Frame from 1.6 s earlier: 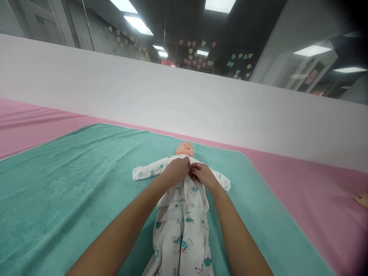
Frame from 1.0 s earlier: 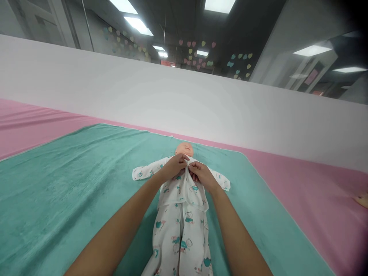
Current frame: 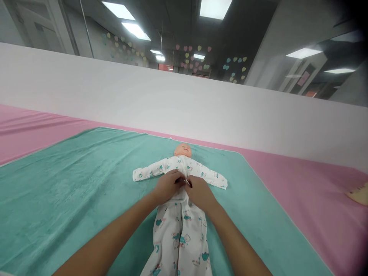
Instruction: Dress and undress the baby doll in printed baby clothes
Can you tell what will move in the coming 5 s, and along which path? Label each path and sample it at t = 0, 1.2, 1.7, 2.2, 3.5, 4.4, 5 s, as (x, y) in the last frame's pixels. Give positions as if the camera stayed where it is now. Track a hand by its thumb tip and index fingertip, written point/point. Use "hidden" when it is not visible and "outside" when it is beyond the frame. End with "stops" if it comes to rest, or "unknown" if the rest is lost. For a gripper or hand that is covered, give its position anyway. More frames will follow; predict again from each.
left hand: (181, 182)/(184, 182) (187, 178)/(183, 181) (187, 180)/(183, 184) (183, 181)/(184, 182) (131, 171)/(130, 171) (130, 164)/(128, 159) (137, 193)/(140, 184)
right hand: (188, 184)/(189, 188) (190, 178)/(187, 183) (186, 186)/(187, 185) (186, 187)/(188, 184) (232, 182)/(235, 182) (231, 178)/(235, 170) (217, 206)/(217, 195)

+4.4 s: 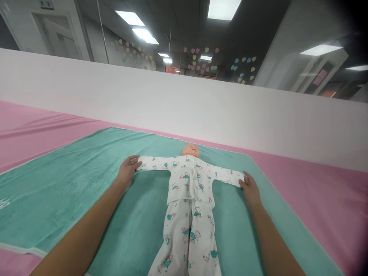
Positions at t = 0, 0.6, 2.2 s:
left hand: (143, 162)/(140, 157) (149, 189)/(151, 181) outside
right hand: (240, 179)/(244, 172) (226, 206)/(226, 195) outside

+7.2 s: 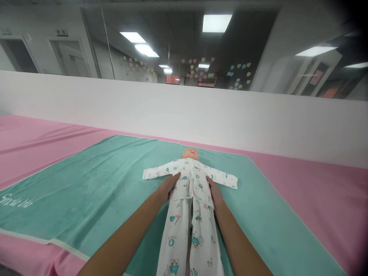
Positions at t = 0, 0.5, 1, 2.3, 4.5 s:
baby doll in printed pants: (191, 192) (193, 178) stops
white printed baby shirt: (191, 178) (193, 166) (194, 165) (194, 168) (194, 168)
left hand: (182, 173)/(185, 177) (187, 161)/(186, 161) (187, 161)/(187, 162) unknown

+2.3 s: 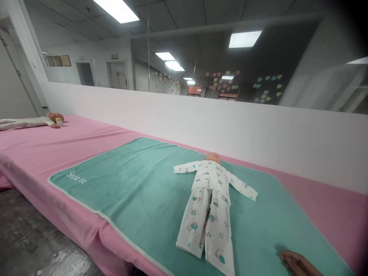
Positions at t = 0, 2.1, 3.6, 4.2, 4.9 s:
bundle of white baby clothes: hidden outside (286, 232) stops

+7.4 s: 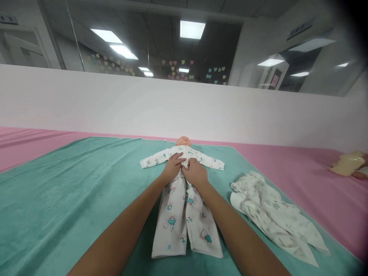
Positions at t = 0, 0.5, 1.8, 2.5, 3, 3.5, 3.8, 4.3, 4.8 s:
white printed baby shirt: (183, 157) (184, 158) (185, 160) (186, 159) (183, 158) (181, 156) (182, 157) (177, 156) (171, 156)
left hand: (179, 163)/(186, 160) (180, 164)/(186, 162) (181, 167)/(188, 164) (179, 161)/(179, 161) (145, 162)/(145, 159) (135, 162)/(136, 159) (136, 163)/(139, 160) (154, 158)/(149, 160) (151, 154)/(151, 161)
right hand: (184, 166)/(189, 166) (184, 165)/(188, 166) (192, 165)/(191, 168) (196, 165)/(195, 168) (223, 167)/(222, 170) (226, 169)/(226, 172) (224, 169)/(225, 172) (181, 157)/(181, 149) (167, 153)/(162, 152)

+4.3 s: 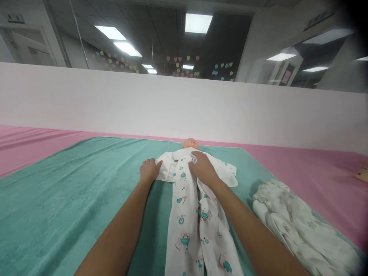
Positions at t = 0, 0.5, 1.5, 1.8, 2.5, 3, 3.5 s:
left hand: (161, 162)/(156, 163) (158, 157)/(157, 164) (152, 156)/(152, 165) (147, 157)/(147, 165) (165, 159)/(165, 162) (156, 162)/(157, 163) (152, 160)/(155, 158)
right hand: (191, 162)/(191, 153) (175, 157)/(170, 156) (170, 157)/(169, 155) (171, 156)/(173, 156) (169, 163)/(170, 163) (167, 158)/(176, 157) (163, 158)/(168, 156)

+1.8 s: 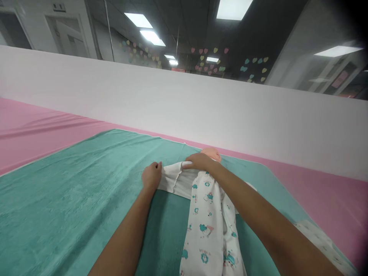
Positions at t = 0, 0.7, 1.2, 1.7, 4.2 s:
baby doll in printed pants: (209, 189) (206, 192) (210, 191) (207, 192) (194, 187)
white printed baby shirt: (195, 176) (198, 177) (196, 179) (194, 179) (221, 187)
left hand: (160, 163)/(159, 170) (178, 169)/(177, 171) (168, 170)/(168, 170) (164, 168)/(167, 165) (228, 186)/(228, 180)
right hand: (185, 168)/(187, 166) (182, 173)/(182, 173) (181, 170)/(189, 169) (176, 169)/(182, 167) (266, 190)/(268, 196)

